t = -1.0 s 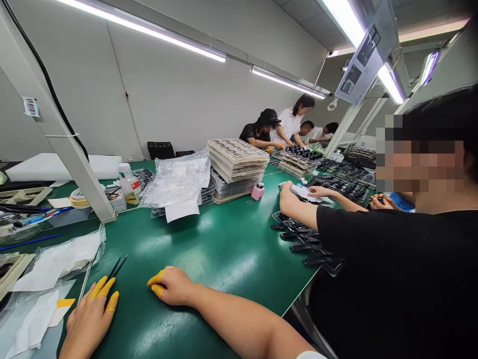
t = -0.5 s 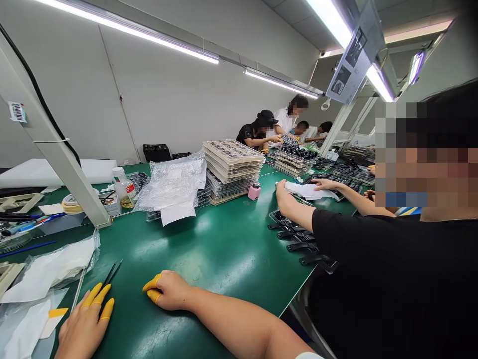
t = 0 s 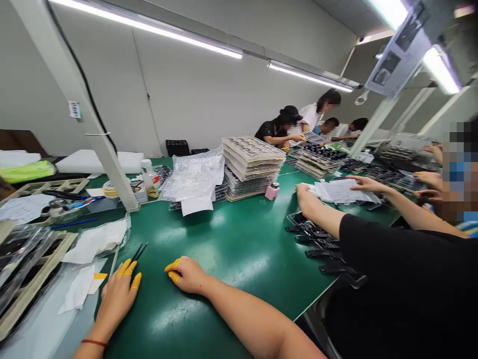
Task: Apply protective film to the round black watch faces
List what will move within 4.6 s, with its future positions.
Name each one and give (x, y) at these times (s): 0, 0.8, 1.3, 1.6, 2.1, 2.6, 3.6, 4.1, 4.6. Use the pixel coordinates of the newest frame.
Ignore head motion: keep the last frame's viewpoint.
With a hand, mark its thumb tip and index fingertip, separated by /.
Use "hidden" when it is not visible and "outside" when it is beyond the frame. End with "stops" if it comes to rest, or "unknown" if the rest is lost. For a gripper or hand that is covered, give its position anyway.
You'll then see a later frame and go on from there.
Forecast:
small white paper sheet: hidden hidden hidden hidden (206, 218) (206, 218) (207, 253) (205, 255) (213, 249)
glossy white backing sheet: hidden hidden hidden hidden (224, 231) (222, 227) (268, 278) (273, 282) (261, 288)
translucent protective film strip: hidden hidden hidden hidden (240, 221) (242, 218) (236, 299) stops
right hand: (171, 275)/(163, 273) (173, 275)/(166, 273) (170, 276)/(167, 272) (170, 275)/(165, 272) (158, 308)/(154, 301) (236, 237)/(228, 222) (281, 281)/(278, 272) (285, 286)/(284, 275) (278, 295)/(272, 284)

